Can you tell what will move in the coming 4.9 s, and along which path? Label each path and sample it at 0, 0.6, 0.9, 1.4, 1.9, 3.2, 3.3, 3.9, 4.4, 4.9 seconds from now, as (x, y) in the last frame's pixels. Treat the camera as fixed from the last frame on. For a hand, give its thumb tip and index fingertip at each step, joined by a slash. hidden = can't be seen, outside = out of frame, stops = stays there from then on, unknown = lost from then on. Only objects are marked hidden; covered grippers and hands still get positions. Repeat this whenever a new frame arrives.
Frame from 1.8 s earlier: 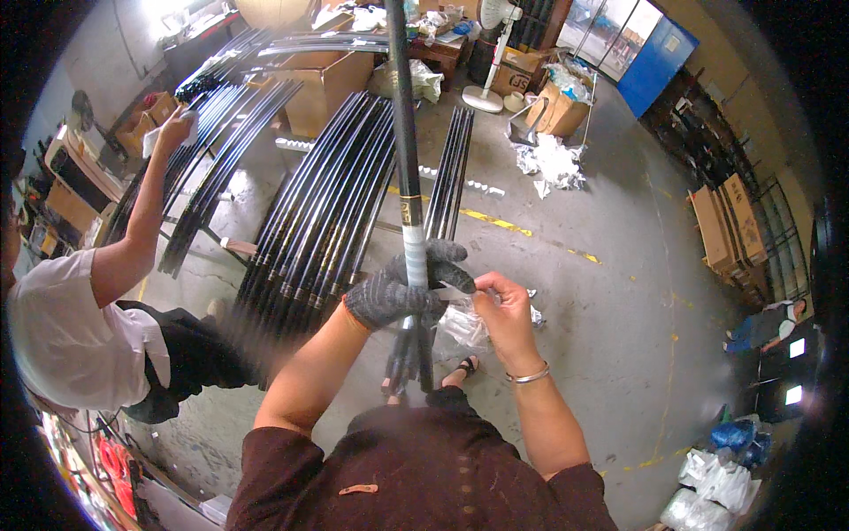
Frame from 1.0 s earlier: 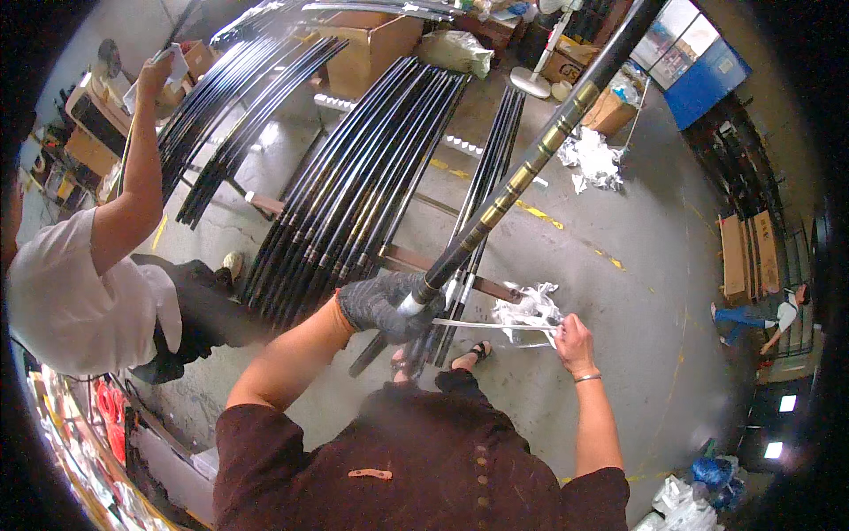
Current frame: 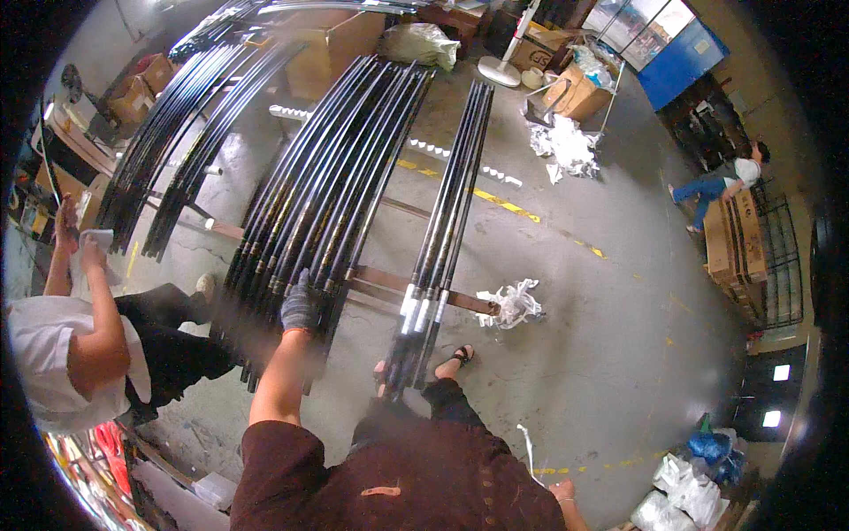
black fishing rod with gold markings: (427, 242) (427, 242) (421, 255) (401, 260) (474, 165) (530, 155) (523, 177) (543, 209) (518, 209) (499, 262)
bunch of white and clear wrapping tape: (529, 454) (549, 471) (559, 479) (530, 450) (432, 406) (543, 397) (543, 396) (454, 389) (455, 396) (496, 371)
left hand: (316, 292)/(305, 269) (376, 346)/(365, 329) (393, 360)/(390, 351) (376, 355)/(385, 343) (428, 379)/(436, 336) (429, 390)/(446, 317) (438, 373)/(451, 305) (449, 360)/(454, 305) (453, 375)/(468, 314) (406, 415)/(453, 343)
right hand: (551, 485)/(559, 483) (563, 490)/(571, 490) (570, 470)/(573, 478) (550, 434)/(562, 426) (432, 380)/(437, 356) (575, 380)/(579, 367) (572, 370)/(571, 364) (466, 345)/(467, 333) (471, 366)/(473, 362) (504, 342)/(510, 341)

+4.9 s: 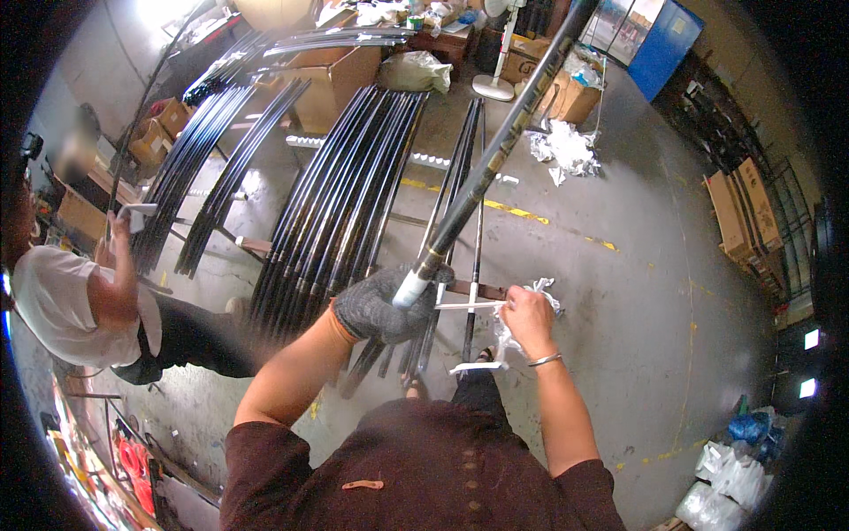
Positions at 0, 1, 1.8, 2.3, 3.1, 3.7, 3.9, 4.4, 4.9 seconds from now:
black fishing rod with gold markings: (467, 199) (339, 201) (351, 251) hidden hidden hidden hidden hidden hidden
black fishing rod with gold markings: (479, 246) (479, 246) (479, 246) (495, 241) (511, 171) (455, 137) (452, 127) (425, 132) (408, 136)
bunch of white and clear wrapping tape: (504, 335) (581, 404) (560, 453) (561, 453) (583, 348) (531, 281) hidden hidden hidden
left hand: (405, 330)/(445, 278) (322, 300)/(325, 252) (346, 303)/(353, 284) (488, 345)/(480, 335) (468, 303)/(466, 294) (465, 243)/(475, 233) (449, 236)/(477, 219) (430, 251)/(459, 233) (438, 259)/(455, 247)
right hand: (507, 305)/(513, 304) (617, 388)/(619, 391) (580, 438)/(579, 438) (578, 440)/(576, 441) (593, 325)/(596, 330) (556, 281)/(552, 270) (486, 311)/(462, 304) (448, 337)/(441, 335) (430, 347)/(427, 354)

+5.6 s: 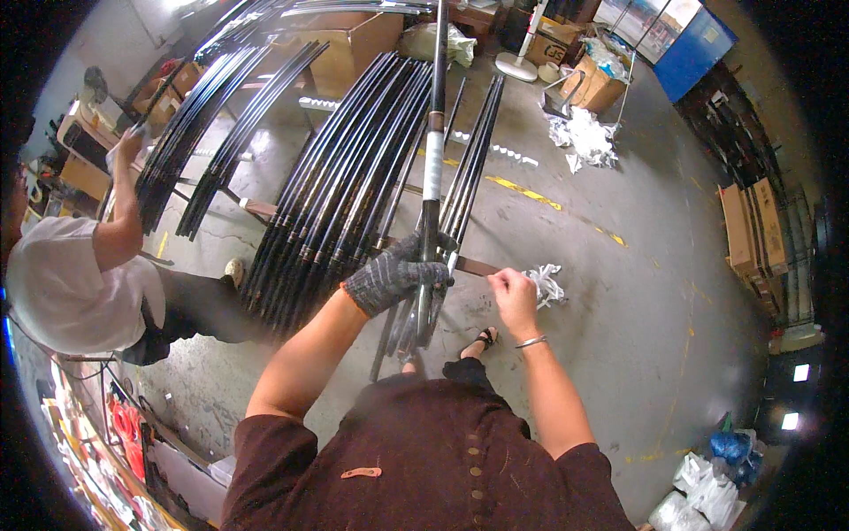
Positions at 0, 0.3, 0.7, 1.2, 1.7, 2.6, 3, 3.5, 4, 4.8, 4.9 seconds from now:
black fishing rod with gold markings: (438, 104) (434, 119) (448, 128) (463, 125) (491, 139) (469, 133) (471, 134) (383, 168) (331, 198) hidden hidden
black fishing rod with gold markings: (430, 187) (430, 187) (430, 187) (430, 187) (430, 187) (430, 187) (430, 187) (430, 187) (430, 187) (430, 187) (411, 211)
bunch of white and clear wrapping tape: hidden (510, 287) (530, 305) (548, 344) (530, 326) (457, 254) (464, 249) (508, 289) (606, 386) (575, 409) (571, 412)
left hand: (447, 274)/(454, 247) (440, 278)/(448, 245) (451, 275)/(458, 240) (460, 265)/(455, 210) (466, 274)/(476, 212) (449, 258)/(451, 213) (449, 259)/(445, 210) (348, 292)/(369, 250) (328, 271)/(319, 240) (385, 296)/(380, 280) (397, 321)/(384, 304)
right hand: (494, 278)/(498, 282) (528, 278)/(535, 283) (562, 306)/(563, 314) (591, 310)/(593, 311) (462, 258)/(462, 249) (444, 247)/(446, 244) (437, 246)/(448, 254) (533, 282)/(539, 282) (604, 417)/(612, 420) (576, 481)/(572, 488) (578, 478)/(575, 485)

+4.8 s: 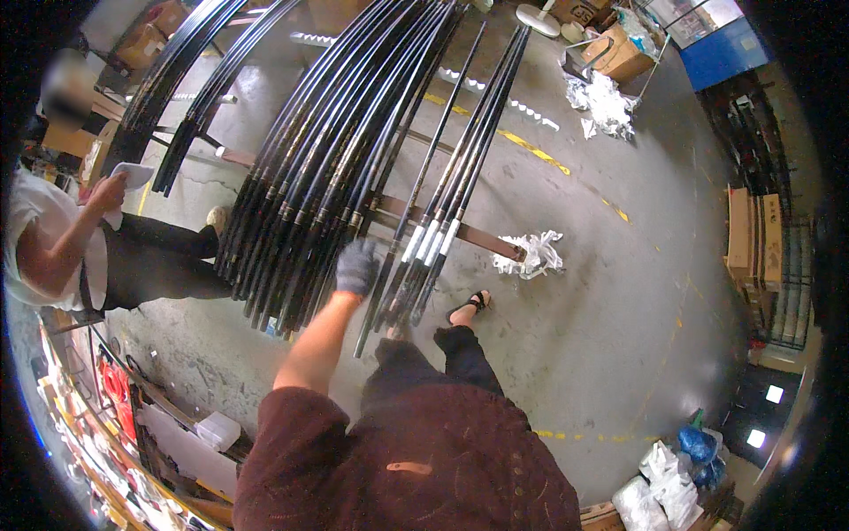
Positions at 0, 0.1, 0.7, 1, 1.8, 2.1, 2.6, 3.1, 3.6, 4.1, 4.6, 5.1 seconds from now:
black fishing rod with gold markings: (418, 186) (414, 188) (358, 183) hidden hidden hidden hidden hidden hidden hidden hidden hidden
black fishing rod with gold markings: (436, 196) (436, 196) (436, 196) (436, 196) (437, 179) (478, 95) (510, 39) (527, 41) (510, 31) (450, 26) (440, 53) (479, 50)
bunch of white and clear wrapping tape: (562, 394) (558, 396) (531, 410) (538, 416) (559, 436) (541, 369) (498, 345) (482, 340) (493, 337) (503, 299) (523, 276) (543, 338)
left hand: (374, 261)/(369, 241) (386, 288)/(373, 267) (337, 257)/(335, 229) (330, 257)/(332, 229) (392, 293)/(402, 287) (440, 272)/(463, 258) (475, 287)/(493, 263) (482, 293)/(492, 261) (496, 294)/(500, 249) (468, 317)/(476, 254) (457, 322)/(470, 247) (476, 296)/(483, 241)
right hand: (554, 467)/(549, 473) (556, 465)/(552, 470) (555, 461)/(551, 465) (548, 472)/(545, 475) (571, 412)/(571, 417) (539, 349)/(548, 347) (475, 345)/(483, 315) (477, 339)/(481, 335) (471, 336)/(486, 331) (493, 296)/(506, 297) (532, 282)/(541, 282) (564, 324)/(568, 330)

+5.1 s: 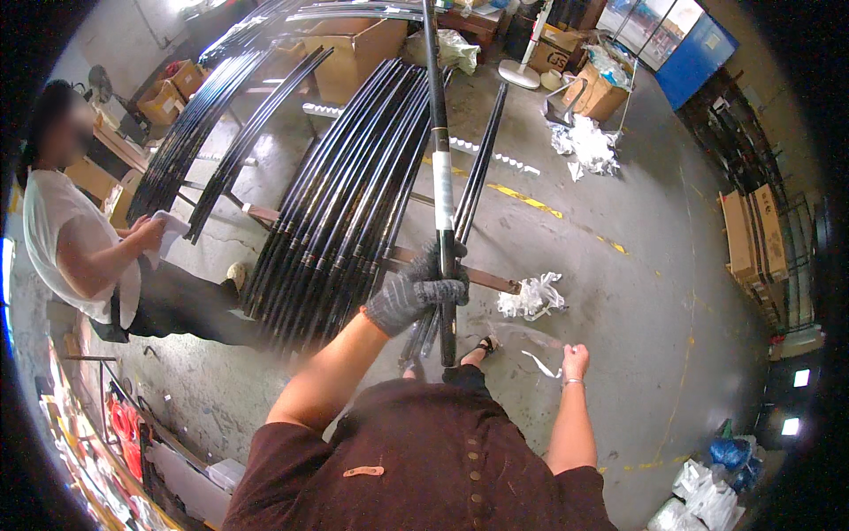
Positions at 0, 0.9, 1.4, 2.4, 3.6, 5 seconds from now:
black fishing rod with gold markings: (439, 117) (511, 160) (430, 192) (369, 217) hidden hidden
black fishing rod with gold markings: (447, 222) (447, 222) (447, 222) (447, 222) (442, 221) (349, 150)
bunch of white and clear wrapping tape: (544, 358) (478, 275) (476, 298) (549, 450) (557, 456) (475, 319)
left hand: (459, 293)/(462, 255) (455, 297)/(451, 254) (379, 317)/(408, 279) (358, 275)/(348, 253) (403, 337)/(400, 324) (445, 315)/(458, 291)
right hand: (562, 342)/(566, 347) (463, 276)/(463, 272) (480, 292)/(485, 289) (557, 475)/(561, 477) (581, 459)/(585, 457) (475, 295)/(488, 304)

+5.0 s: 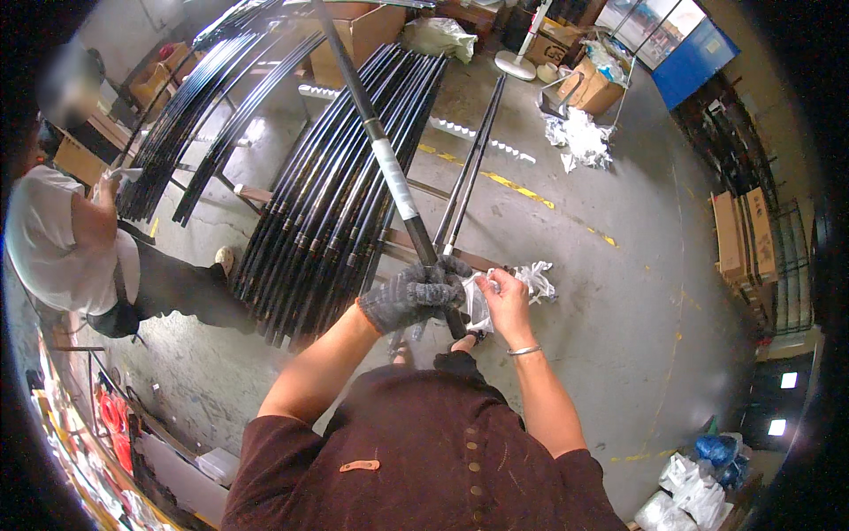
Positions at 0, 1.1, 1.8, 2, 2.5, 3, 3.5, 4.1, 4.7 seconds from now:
black fishing rod with gold markings: (369, 117) (513, 134) (534, 143) (530, 137) (522, 132) (458, 179) (416, 189) (367, 182) hidden
bunch of white and clear wrapping tape: (478, 303) (519, 323) (488, 274) (484, 287) (473, 297) (499, 296) (577, 372) (557, 444) (571, 474)
left hand: (452, 294)/(464, 271) (451, 273)/(456, 240) (473, 270)/(475, 234) (475, 272)/(473, 226) (476, 278)/(472, 222) (393, 309)/(425, 272) (367, 322)/(393, 284) (354, 253)/(342, 230) (366, 272)/(366, 257)
right hand: (478, 278)/(491, 288) (545, 302)/(544, 300) (480, 260)/(486, 258) (481, 269)/(484, 272) (468, 263)/(479, 264) (528, 277)/(535, 278) (605, 369)/(611, 369) (568, 452)/(570, 458) (584, 468)/(592, 468)

